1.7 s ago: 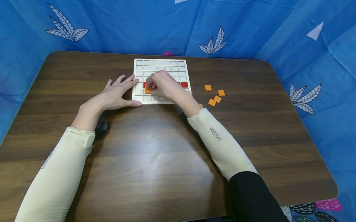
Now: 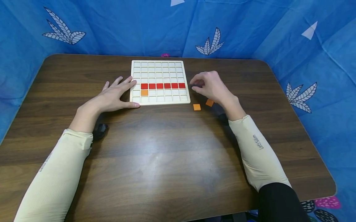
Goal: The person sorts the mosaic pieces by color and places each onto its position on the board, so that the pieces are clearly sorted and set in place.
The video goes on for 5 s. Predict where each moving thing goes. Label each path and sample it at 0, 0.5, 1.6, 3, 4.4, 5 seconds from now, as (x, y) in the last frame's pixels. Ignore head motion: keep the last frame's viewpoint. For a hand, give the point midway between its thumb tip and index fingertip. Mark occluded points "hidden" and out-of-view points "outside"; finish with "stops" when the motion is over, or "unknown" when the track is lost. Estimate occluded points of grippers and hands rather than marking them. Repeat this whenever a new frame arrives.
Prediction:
orange square tile: (205, 88) (204, 89) (203, 86) (151, 83) (153, 93) (153, 93)
right hand: (192, 85) (204, 84) (202, 86) (147, 84) (150, 96) (164, 93)

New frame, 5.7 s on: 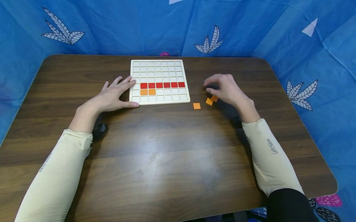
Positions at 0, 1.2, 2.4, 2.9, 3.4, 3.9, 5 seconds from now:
orange square tile: hidden (218, 90) (185, 85) (165, 85) (161, 90) (159, 92) (159, 92)
right hand: (206, 87) (218, 90) (183, 85) (162, 86) (158, 90) (156, 92) (159, 92)

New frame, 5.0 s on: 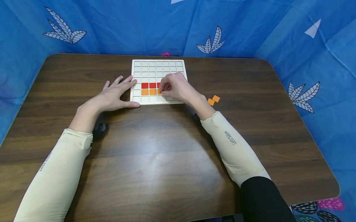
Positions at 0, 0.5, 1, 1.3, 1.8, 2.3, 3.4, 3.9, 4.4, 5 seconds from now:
orange square tile: (216, 99) (216, 99) (216, 99) (216, 99) (216, 97) (215, 94) (182, 86) (172, 89) (169, 91) (169, 92)
right hand: (160, 93) (178, 92) (210, 89) (215, 92) (217, 97) (216, 94) (181, 87) (170, 89) stops

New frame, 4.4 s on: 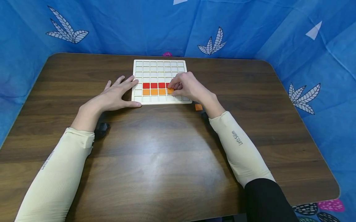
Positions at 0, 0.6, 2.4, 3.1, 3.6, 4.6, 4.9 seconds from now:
orange square tile: (199, 107) (199, 107) (199, 107) (198, 104) (197, 102) (184, 87) (176, 86)
right hand: (169, 91) (170, 91) (199, 107) (199, 105) (198, 103) (183, 88) (177, 87)

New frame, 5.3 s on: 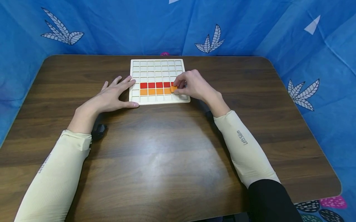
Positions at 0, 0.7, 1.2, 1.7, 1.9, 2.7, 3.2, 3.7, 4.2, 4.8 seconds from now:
orange square tile: (209, 102) (209, 102) (209, 102) (209, 102) (209, 102) (209, 102) (210, 101) (209, 98) (196, 88) (184, 90)
right hand: (174, 89) (174, 90) (175, 90) (185, 88) (193, 87) (209, 90) (209, 100) (209, 98) (195, 87) (182, 88)

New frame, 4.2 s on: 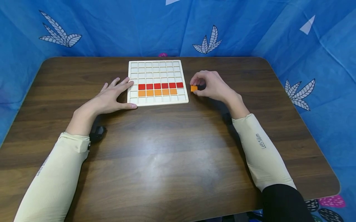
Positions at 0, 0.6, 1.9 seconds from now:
orange square tile: (194, 89) (182, 90) (181, 92)
right hand: (192, 88) (180, 89) unknown

